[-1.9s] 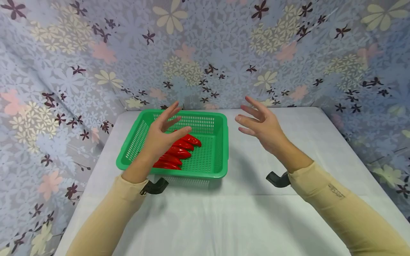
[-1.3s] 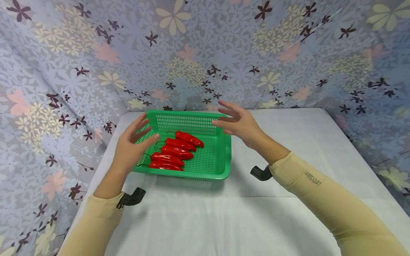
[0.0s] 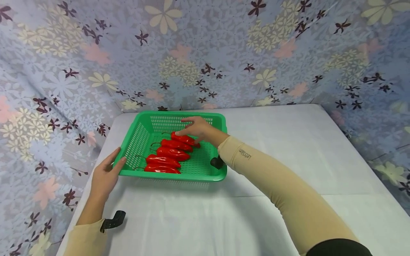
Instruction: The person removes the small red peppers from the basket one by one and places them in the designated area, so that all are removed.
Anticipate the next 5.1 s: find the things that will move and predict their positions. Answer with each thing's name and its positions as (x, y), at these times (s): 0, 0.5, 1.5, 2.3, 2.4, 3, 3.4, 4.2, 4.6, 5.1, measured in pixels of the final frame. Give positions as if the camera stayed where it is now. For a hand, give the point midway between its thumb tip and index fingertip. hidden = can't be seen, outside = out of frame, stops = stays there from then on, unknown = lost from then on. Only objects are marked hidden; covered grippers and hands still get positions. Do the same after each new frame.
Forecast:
red pepper: (184, 139) (183, 137) (177, 136) (169, 134) (168, 134) (163, 116) (181, 107) (256, 108) (259, 129) (258, 131)
right hand: (183, 127) (186, 134) (187, 132) (176, 135) (176, 134) (173, 120) (190, 111) (263, 111) (265, 133) (263, 138)

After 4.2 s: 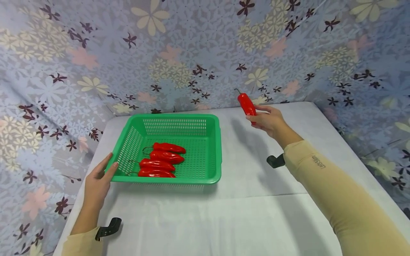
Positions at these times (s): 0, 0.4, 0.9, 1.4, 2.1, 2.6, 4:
red pepper: (248, 108) (253, 129) (251, 131) (248, 132) stops
right hand: (256, 111) (259, 133) (258, 137) (271, 92) (219, 98) (180, 117) (170, 141)

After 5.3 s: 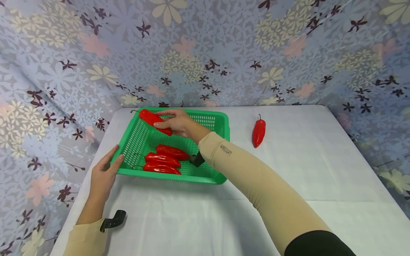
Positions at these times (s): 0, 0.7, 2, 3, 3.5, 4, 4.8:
red pepper: (155, 122) (192, 102) (274, 135) (271, 137) stops
right hand: (161, 118) (196, 99) (281, 133) (297, 99) (276, 97) (240, 96) (183, 111)

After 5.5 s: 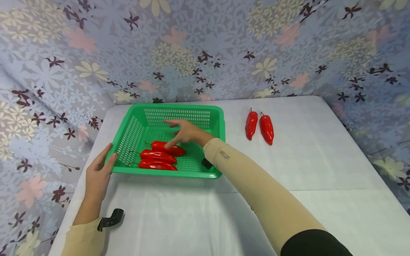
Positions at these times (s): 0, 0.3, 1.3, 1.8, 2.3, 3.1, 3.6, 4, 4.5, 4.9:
red pepper: (168, 149) (168, 149) (156, 133) (167, 119) (218, 104) (281, 103) (283, 128) stops
right hand: (169, 133) (165, 139) (158, 128) (171, 113) (223, 96) (286, 93) (289, 121) (290, 118) (301, 84) (291, 82)

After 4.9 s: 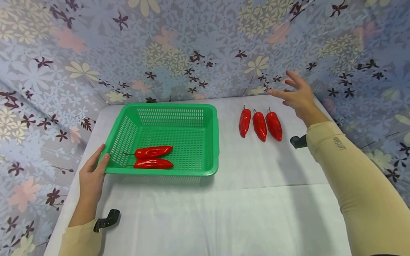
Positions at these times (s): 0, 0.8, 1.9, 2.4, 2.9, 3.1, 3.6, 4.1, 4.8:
red pepper: (154, 152) (154, 152) (154, 152) (154, 152) (152, 152) (152, 152) (152, 150) (145, 120) (199, 95)
right hand: (282, 80) (208, 88) (156, 126) (158, 141) (156, 150) (156, 151) (157, 149) (152, 121) (205, 95)

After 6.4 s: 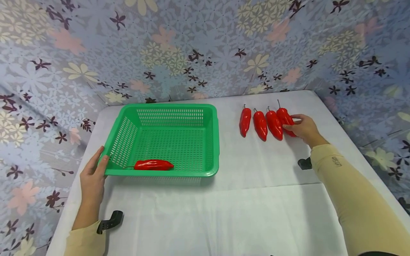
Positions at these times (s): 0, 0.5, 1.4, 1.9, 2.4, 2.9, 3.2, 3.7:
right hand: (293, 121) (305, 96) (251, 81) (203, 84) (174, 99) (158, 135) (152, 149) (153, 158)

